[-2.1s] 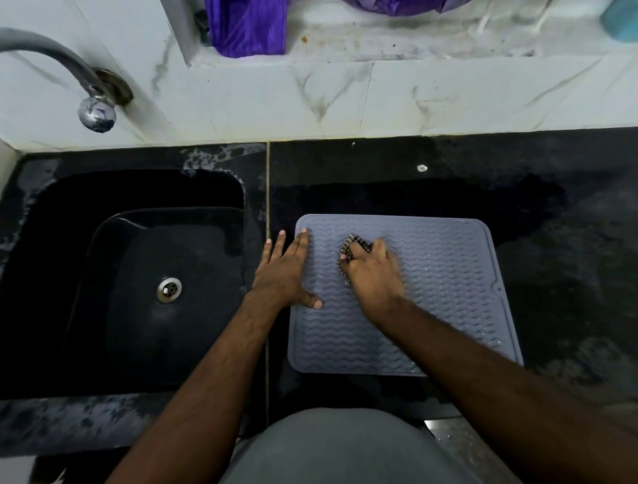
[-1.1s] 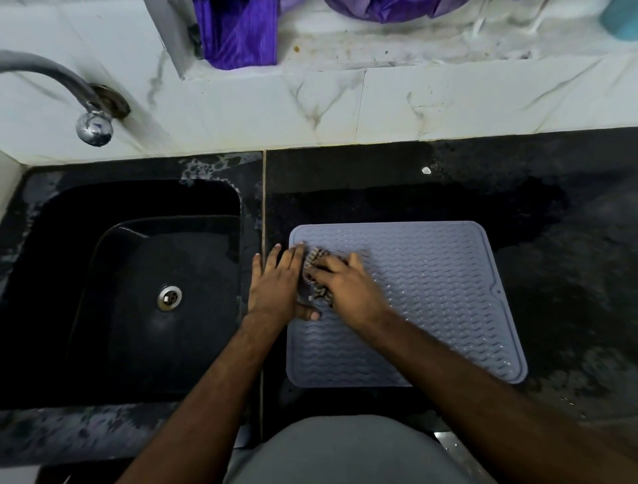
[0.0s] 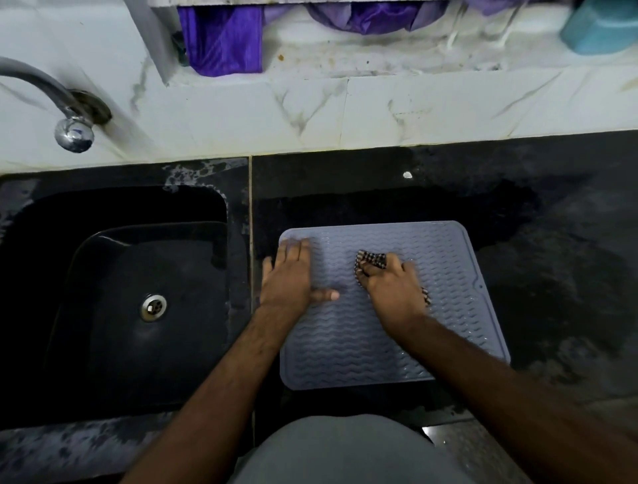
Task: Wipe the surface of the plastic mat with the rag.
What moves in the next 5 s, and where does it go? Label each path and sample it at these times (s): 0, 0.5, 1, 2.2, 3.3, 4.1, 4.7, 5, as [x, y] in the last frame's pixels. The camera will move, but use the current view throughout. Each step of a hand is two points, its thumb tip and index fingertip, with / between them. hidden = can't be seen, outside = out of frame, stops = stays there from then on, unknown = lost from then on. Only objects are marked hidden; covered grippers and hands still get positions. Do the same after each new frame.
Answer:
black and white checkered rag: [372, 264] [387, 261] [425, 257] [483, 263] [317, 304] [336, 277] [362, 283] [358, 287]
left hand: [341, 295]/[306, 235] [377, 314]/[360, 245] [386, 308]/[364, 241] [429, 298]/[408, 242] [311, 319]/[298, 278] [304, 313]/[286, 251] [325, 323]/[302, 283] [320, 318]/[301, 265]
right hand: [377, 289]/[364, 275] [388, 285]/[373, 264] [427, 277]/[407, 266] [485, 278]/[478, 277] [328, 298]/[309, 279] [341, 301]/[324, 282] [368, 303]/[350, 287] [366, 298]/[347, 278]

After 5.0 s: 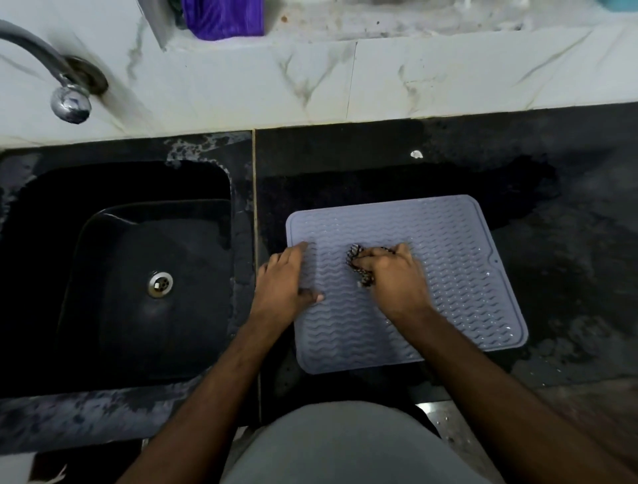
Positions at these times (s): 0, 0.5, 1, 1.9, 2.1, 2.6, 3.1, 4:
black and white checkered rag: [362, 262] [305, 266] [311, 261] [340, 262] [339, 264] [307, 262] [305, 263] [320, 260]
left hand: [323, 294]/[304, 241] [314, 292]/[289, 237] [301, 284]/[291, 234] [322, 295]/[296, 232] [325, 296]/[294, 231] [319, 293]/[279, 225] [322, 294]/[279, 228] [320, 292]/[288, 230]
right hand: [370, 274]/[351, 254] [313, 285]/[298, 257] [305, 281]/[293, 264] [356, 286]/[326, 257] [357, 283]/[324, 260] [311, 286]/[294, 263] [306, 285]/[295, 268] [328, 277]/[310, 267]

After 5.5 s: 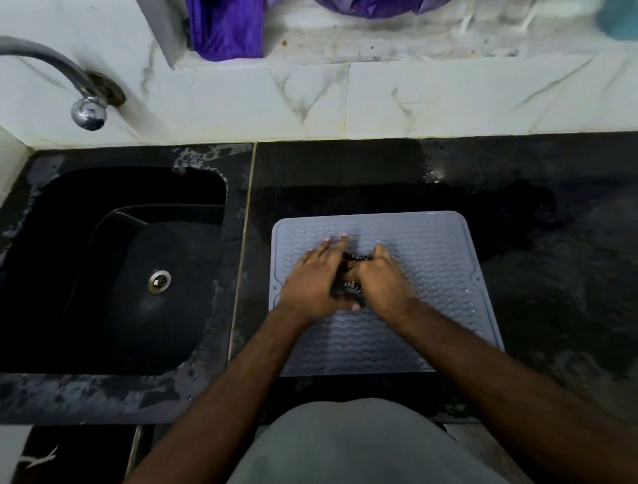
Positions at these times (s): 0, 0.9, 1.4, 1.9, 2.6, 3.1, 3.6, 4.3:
black and white checkered rag: [351, 274] [411, 266] [414, 263] [398, 268] [466, 269] [412, 258] [437, 258] [455, 282]
left hand: [362, 305]/[341, 235] [371, 306]/[353, 240] [385, 309]/[369, 236] [404, 301]/[383, 239] [403, 302]/[388, 238] stops
right hand: [348, 294]/[343, 277] [420, 279]/[398, 268] [411, 270]/[400, 254] [400, 278]/[385, 268] [469, 272]/[450, 258] [419, 261]/[406, 242] [439, 270]/[428, 258] [469, 276]/[451, 254]

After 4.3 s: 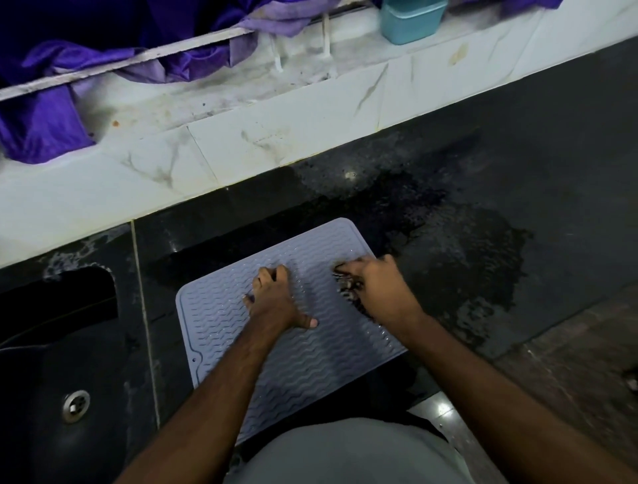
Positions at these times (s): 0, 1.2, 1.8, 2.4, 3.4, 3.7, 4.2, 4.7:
black and white checkered rag: [350, 285] [363, 274] [364, 245] [358, 265] [339, 298] [296, 312] [222, 352] [231, 361]
left hand: [319, 325]/[284, 268] [318, 326]/[284, 266] [319, 326]/[285, 265] [321, 326]/[286, 267] [317, 325]/[282, 277] [279, 339]/[257, 301] [197, 369]/[175, 337] [225, 354]/[226, 350]
right hand: [358, 276]/[338, 261] [382, 278]/[366, 255] [355, 270]/[359, 246] [357, 280]/[356, 267] [346, 302]/[343, 284] [299, 319]/[293, 296] [222, 348]/[205, 319] [227, 322]/[217, 302]

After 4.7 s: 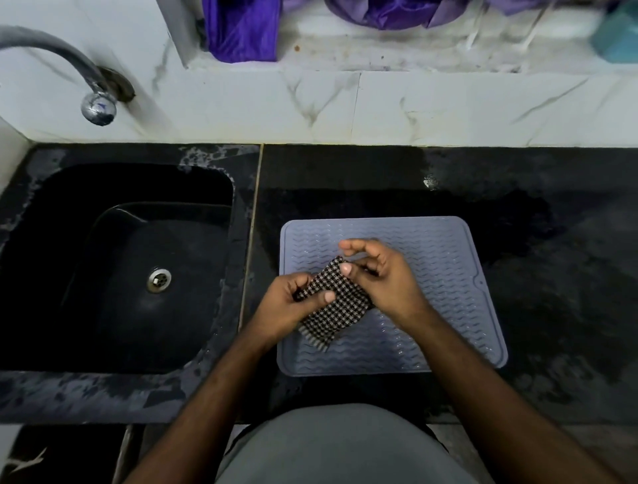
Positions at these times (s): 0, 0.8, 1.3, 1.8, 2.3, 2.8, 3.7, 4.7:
black and white checkered rag: [332, 302] [327, 271] [333, 302] [323, 291] [296, 283] [294, 276] [358, 276] [326, 271]
left hand: [329, 293]/[327, 291] [305, 259]/[304, 260] [293, 260]/[339, 268] [283, 272]/[281, 255] [283, 283]/[287, 254] [279, 279]/[284, 251] [282, 279]/[285, 244] [285, 279]/[286, 247]
right hand: [343, 267]/[340, 245] [328, 251]/[329, 253] [327, 277]/[346, 258] [322, 261]/[331, 266] [292, 272]/[311, 261] [291, 274]/[304, 267] [355, 278]/[374, 261] [325, 271]/[323, 260]

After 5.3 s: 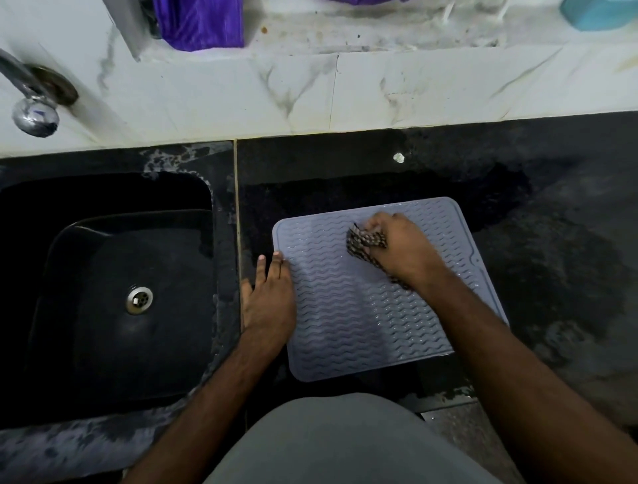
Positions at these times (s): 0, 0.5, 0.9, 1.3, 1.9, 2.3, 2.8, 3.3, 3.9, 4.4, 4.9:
black and white checkered rag: [367, 247] [318, 276] [321, 253] [367, 252] [297, 271] [346, 262] [294, 268] [344, 264] [383, 260] [430, 255] [477, 261]
left hand: [282, 285]/[280, 252] [281, 285]/[280, 252] [281, 279]/[281, 253] [280, 284]/[280, 248] [263, 290]/[265, 257] [263, 293]/[264, 258] [273, 291]/[271, 259] [268, 290]/[266, 257] [376, 297]/[343, 249] [405, 301]/[365, 247] [405, 300]/[365, 245]
right hand: [369, 249]/[367, 228] [322, 250]/[323, 235] [321, 282]/[303, 250] [380, 277]/[354, 255] [307, 296]/[284, 282] [360, 277]/[341, 267] [303, 291]/[276, 278] [362, 280]/[331, 272] [392, 282]/[368, 271] [438, 277]/[413, 263] [478, 274]/[463, 260]

